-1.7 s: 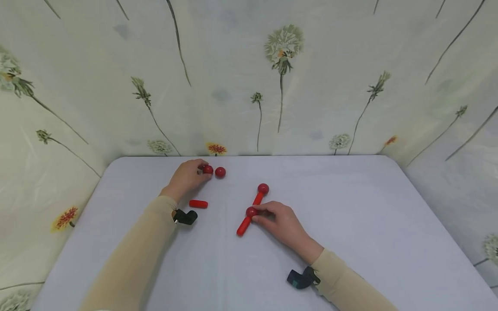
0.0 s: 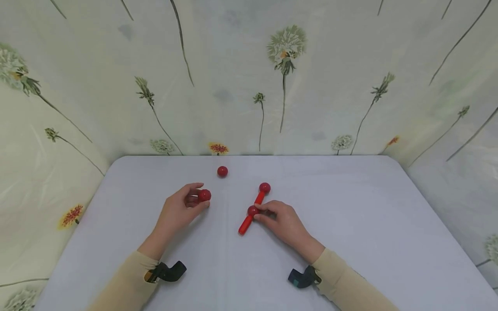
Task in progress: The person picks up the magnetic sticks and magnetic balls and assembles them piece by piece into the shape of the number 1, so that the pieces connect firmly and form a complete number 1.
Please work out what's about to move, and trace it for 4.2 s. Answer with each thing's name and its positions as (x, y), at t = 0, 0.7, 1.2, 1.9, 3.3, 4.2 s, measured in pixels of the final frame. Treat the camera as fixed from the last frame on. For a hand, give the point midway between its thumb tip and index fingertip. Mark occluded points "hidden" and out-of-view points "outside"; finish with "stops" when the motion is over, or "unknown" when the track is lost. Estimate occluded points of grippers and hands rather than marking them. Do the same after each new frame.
red magnetic ball: (205, 195) (218, 225) (222, 233) (231, 240) (237, 240) (237, 237)
left hand: (217, 194) (231, 222) (234, 231) (243, 238) (249, 240) (247, 237)

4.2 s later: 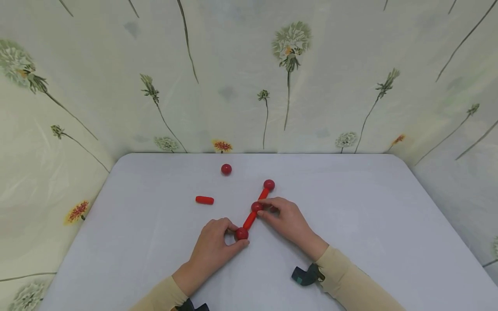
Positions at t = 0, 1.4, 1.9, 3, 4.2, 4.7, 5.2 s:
red magnetic ball-and-stick chain: (257, 207) (260, 200) (262, 196) stops
red magnetic ball: (242, 233) (245, 225) (247, 221) (248, 216) stops
red magnetic stick: (205, 200) (205, 200) (205, 201) (209, 207) (224, 223) (231, 226) (235, 227)
left hand: (252, 234) (215, 198) (215, 201) (219, 207) (236, 222) (242, 225) (246, 226)
right hand: (268, 207) (272, 199) (274, 196) stops

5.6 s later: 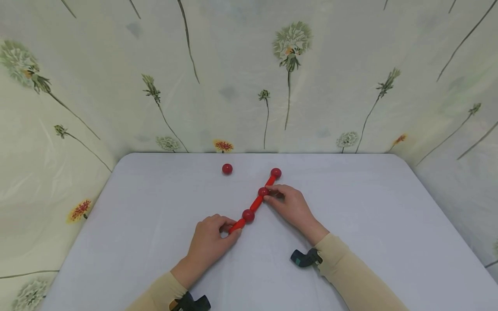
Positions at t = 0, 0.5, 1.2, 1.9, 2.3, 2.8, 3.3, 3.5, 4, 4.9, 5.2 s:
left hand: (248, 225) (248, 225) (248, 225) (248, 224) (248, 225) (250, 226) (249, 226) (249, 226) (236, 199) (240, 168) (237, 171)
right hand: (275, 193) (275, 193) (267, 204) (261, 212) stops

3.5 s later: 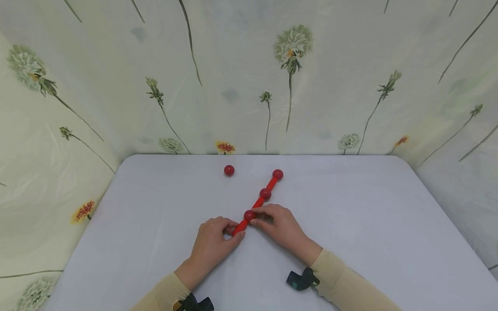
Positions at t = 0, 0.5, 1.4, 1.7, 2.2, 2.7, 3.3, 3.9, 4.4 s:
red magnetic ball: (230, 170) (230, 170) (229, 170) (225, 173) (218, 181) (211, 198) (211, 218) (222, 236) (226, 239)
left hand: (251, 227) (238, 200) (242, 170) (238, 172) (231, 181) (224, 197) (225, 217) (235, 234) (239, 238)

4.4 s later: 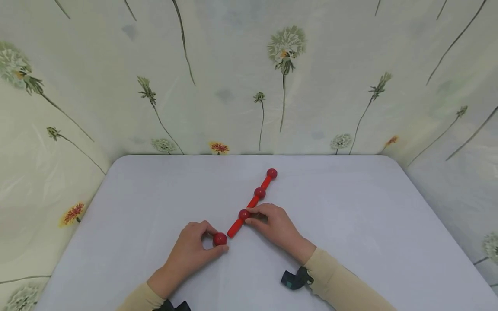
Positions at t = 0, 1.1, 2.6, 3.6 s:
red magnetic ball-and-stick chain: (259, 193) (259, 193) (241, 200) (236, 199)
red magnetic ball: (244, 215) (245, 215) (238, 227) (236, 228)
red magnetic stick: (235, 228) (234, 228) (234, 244) (235, 245)
red magnetic ball: (220, 239) (224, 241) (230, 262) (233, 264)
left hand: (233, 238) (238, 240) (242, 260) (245, 264)
right hand: (256, 214) (256, 215) (255, 197) (249, 197)

